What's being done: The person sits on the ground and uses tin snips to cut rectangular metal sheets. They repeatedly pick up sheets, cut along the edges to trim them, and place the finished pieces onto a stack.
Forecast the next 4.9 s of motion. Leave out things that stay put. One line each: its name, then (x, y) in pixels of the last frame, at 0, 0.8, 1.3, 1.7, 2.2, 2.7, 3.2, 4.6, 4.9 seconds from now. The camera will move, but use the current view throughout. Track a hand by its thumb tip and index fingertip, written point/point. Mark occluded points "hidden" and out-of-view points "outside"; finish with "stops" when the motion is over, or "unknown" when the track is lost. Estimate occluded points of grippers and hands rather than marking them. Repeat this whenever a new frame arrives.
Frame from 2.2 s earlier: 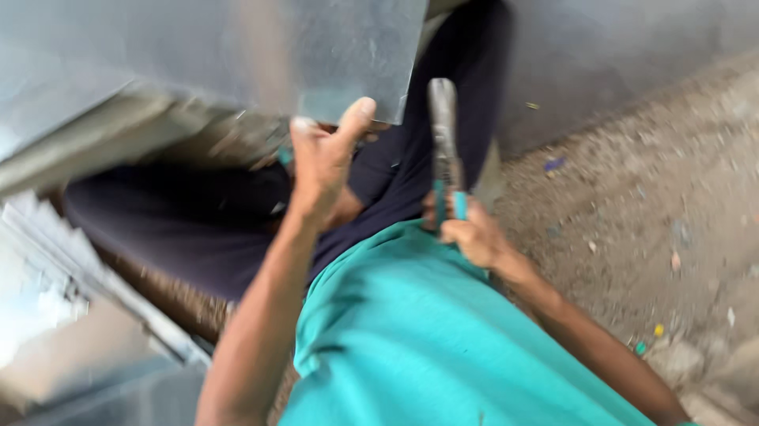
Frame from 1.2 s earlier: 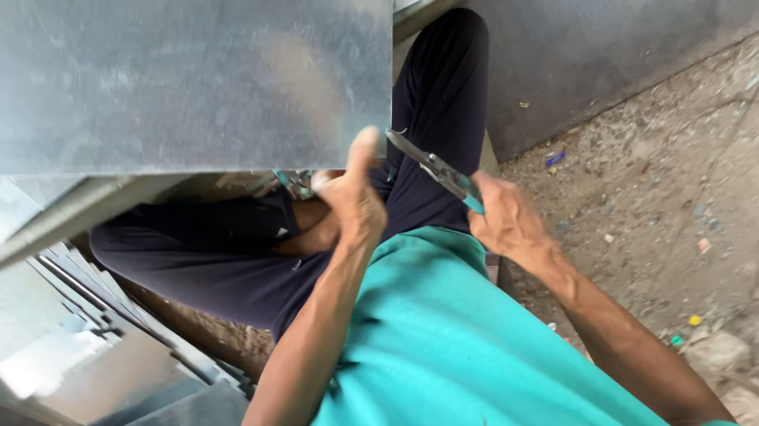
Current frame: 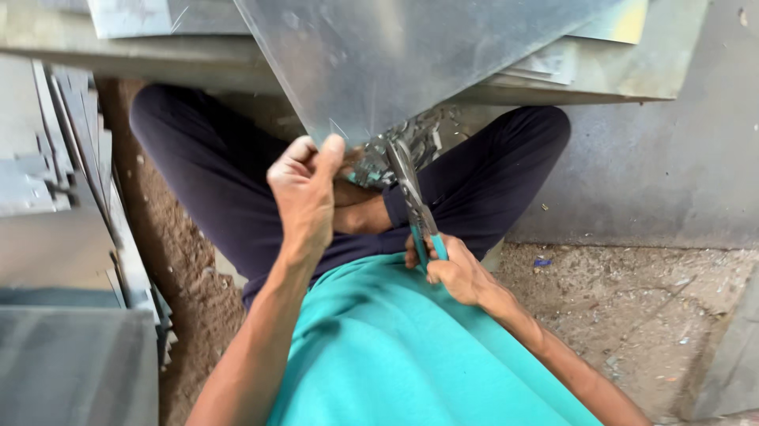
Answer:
tin snips with teal handles: (414, 201) (416, 190) (466, 214) (460, 214) (456, 214) (457, 201) (451, 217) (439, 193) (433, 192)
rectangular metal sheet: (409, 50) (398, 83) (388, 88) (380, 90) (376, 98) (372, 105) (401, 74) (411, 85) (410, 94)
left hand: (333, 131)/(337, 139) (312, 96)/(321, 141) (457, 150)/(458, 147) (459, 152)/(456, 149) (454, 157)/(452, 154) (446, 164)/(445, 160) (390, 144)/(366, 126) (384, 157)/(364, 120) (403, 153)/(384, 116)
right hand: (431, 267)/(411, 246) (447, 246)/(442, 241) (449, 273)/(432, 251) (444, 274)/(433, 235) (435, 259)/(428, 250) (432, 247)/(426, 243) (458, 265)/(446, 252) (460, 262)/(440, 239) (447, 257)/(430, 230)

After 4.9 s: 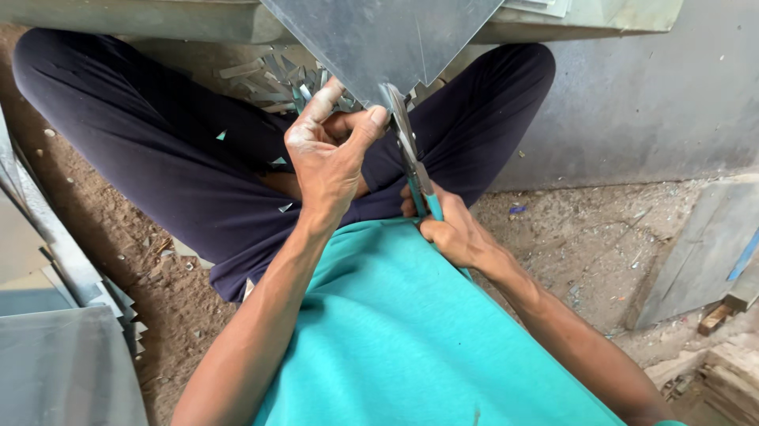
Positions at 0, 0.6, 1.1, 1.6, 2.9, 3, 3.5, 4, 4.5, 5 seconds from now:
tin snips with teal handles: (412, 157) (421, 171) (440, 189) (438, 182) (489, 178) (492, 180) (488, 178) (420, 181) (413, 162) (454, 184)
rectangular metal sheet: (385, 41) (377, 30) (384, 1) outside (475, 5) (470, 10) (469, 19) (487, 40) (507, 34) outside
left hand: (381, 115)/(355, 70) (385, 115)/(378, 91) (411, 118)/(395, 90) (390, 105)/(390, 97) (510, 118)/(505, 118) (511, 117)/(504, 117) (506, 108)/(497, 106) (376, 106)/(376, 89) (386, 109)/(349, 93) (387, 22)/(385, 52)
right hand: (430, 228)/(410, 199) (439, 231)/(430, 223) (445, 244)/(434, 241) (444, 238)/(433, 236) (467, 233)/(455, 223) (468, 236)/(457, 217) (472, 234)/(460, 228) (447, 250)/(426, 225) (434, 215)/(428, 208) (448, 227)/(438, 224)

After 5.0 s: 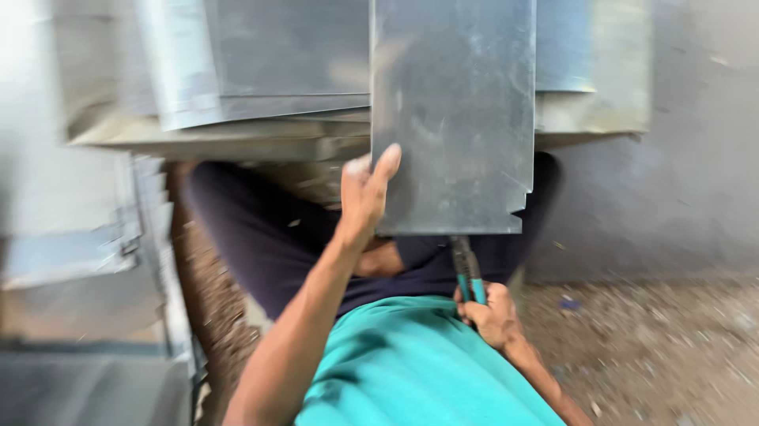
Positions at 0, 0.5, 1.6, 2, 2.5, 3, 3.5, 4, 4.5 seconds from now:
tin snips with teal handles: (466, 266) (411, 279) (411, 265) (424, 254) (418, 263) (410, 256) (423, 247) (460, 245) (462, 236)
rectangular metal sheet: (453, 112) (119, 169) outside stops
rectangular metal sheet: (296, 47) (296, 47) (296, 47) (413, 81) (382, 150) (355, 197) (338, 190) (370, 166) (373, 164)
left hand: (388, 153)/(391, 171) outside/(32, 231) (178, 201)/(169, 170) (330, 162)/(288, 135) (343, 234)/(331, 208) (346, 242)/(330, 211) (317, 195)/(336, 226) (429, 194)/(439, 194) (435, 194)/(441, 189)
right hand: (463, 307)/(455, 303) (447, 322)/(442, 320) (438, 311)/(430, 310) (448, 305)/(438, 298) (448, 324)/(431, 311) (442, 307)/(425, 296) (466, 285)/(458, 282) (457, 313)/(438, 276) (461, 301)/(449, 288)

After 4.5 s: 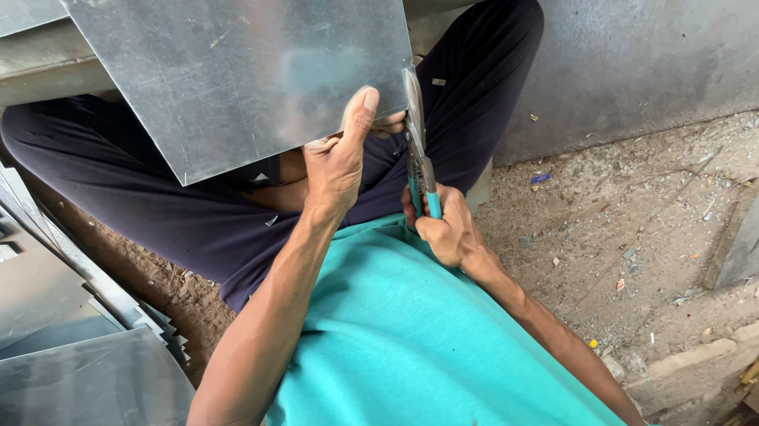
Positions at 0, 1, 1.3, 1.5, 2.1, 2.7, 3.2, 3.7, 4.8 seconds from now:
tin snips with teal handles: (417, 148) (428, 160) (429, 151) (427, 145) (417, 148) (314, 201) (305, 208) (434, 186) (354, 195)
rectangular metal sheet: (249, 73) (207, 46) (285, 30) (284, 36) (302, 43) (182, 117) (191, 140) (256, 90) (351, 78)
left hand: (373, 101)/(381, 92) (311, 121)/(323, 115) (410, 83)/(407, 75) (419, 80)/(411, 71) (399, 78)/(393, 75) (217, 227)/(164, 186) (221, 243)/(178, 202) (348, 173)/(342, 169) (280, 184)/(240, 182)
right hand: (425, 223)/(411, 210) (429, 228)/(415, 216) (414, 223)/(400, 204) (419, 217)/(407, 199) (408, 222)/(395, 211) (369, 252)/(347, 230) (368, 242)/(367, 237) (459, 239)/(456, 235) (408, 247)/(387, 228)

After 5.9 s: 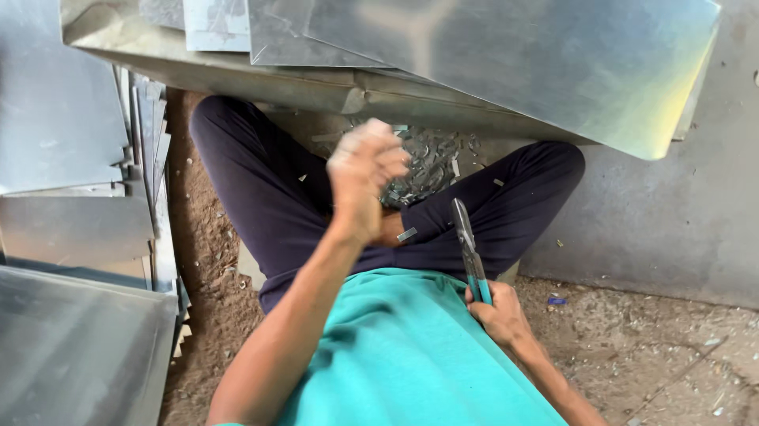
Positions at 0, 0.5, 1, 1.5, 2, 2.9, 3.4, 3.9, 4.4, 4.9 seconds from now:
tin snips with teal handles: (471, 254) (456, 230) (463, 243) (434, 217) (443, 215) (462, 236) (443, 211) (439, 207) (496, 235) (500, 211)
rectangular metal sheet: (534, 53) (514, 44) (524, 81) (513, 112) (522, 113) (454, 111) (474, 122) (467, 125) (402, 84) (399, 89)
left hand: (374, 120)/(384, 120) (368, 54)/(338, 29) (383, 152)/(374, 136) (369, 197)/(355, 182) (369, 184)/(348, 182) (384, 162)/(392, 160) (415, 168)/(415, 162) (411, 127)/(392, 148) (484, 157)/(483, 164) (502, 159)/(501, 155)
right hand: (474, 305)/(471, 302) (472, 281)/(470, 280) (485, 285)/(480, 282) (483, 268)/(455, 251) (500, 242)/(491, 244) (483, 293)/(468, 277) (441, 274)/(429, 253) (443, 267)/(430, 257) (470, 290)/(461, 260) (484, 265)/(474, 257)

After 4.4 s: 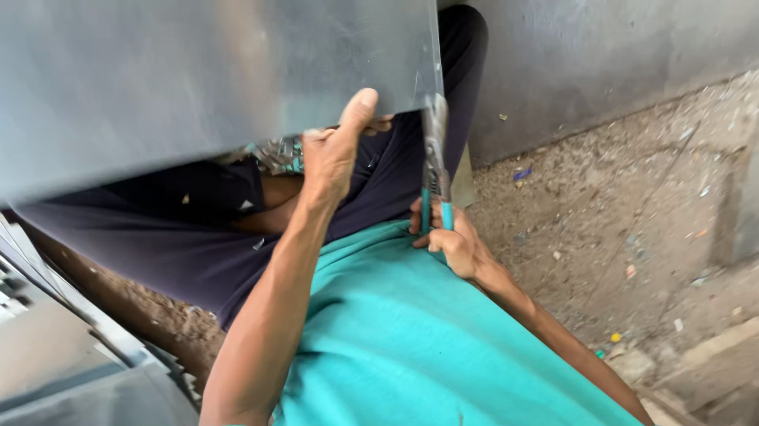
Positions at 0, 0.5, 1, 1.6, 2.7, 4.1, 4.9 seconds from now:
tin snips with teal handles: (435, 169) (427, 140) (398, 211) (355, 190) (355, 191) (432, 147) (399, 156)
rectangular metal sheet: (219, 73) (228, 76) (236, 96) (257, 101) (252, 99) (213, 89) (201, 56)
left hand: (367, 101)/(374, 106) (394, 87)/(394, 79) (235, 140)/(230, 143) (277, 197)/(276, 194) (283, 208)/(274, 205) (415, 108)/(386, 86) (380, 109)/(373, 108)
right hand: (435, 241)/(414, 213) (436, 209)/(424, 204) (442, 251)/(413, 230) (411, 246)/(379, 218) (404, 224)/(403, 222) (428, 214)/(414, 209) (408, 233)/(386, 201)

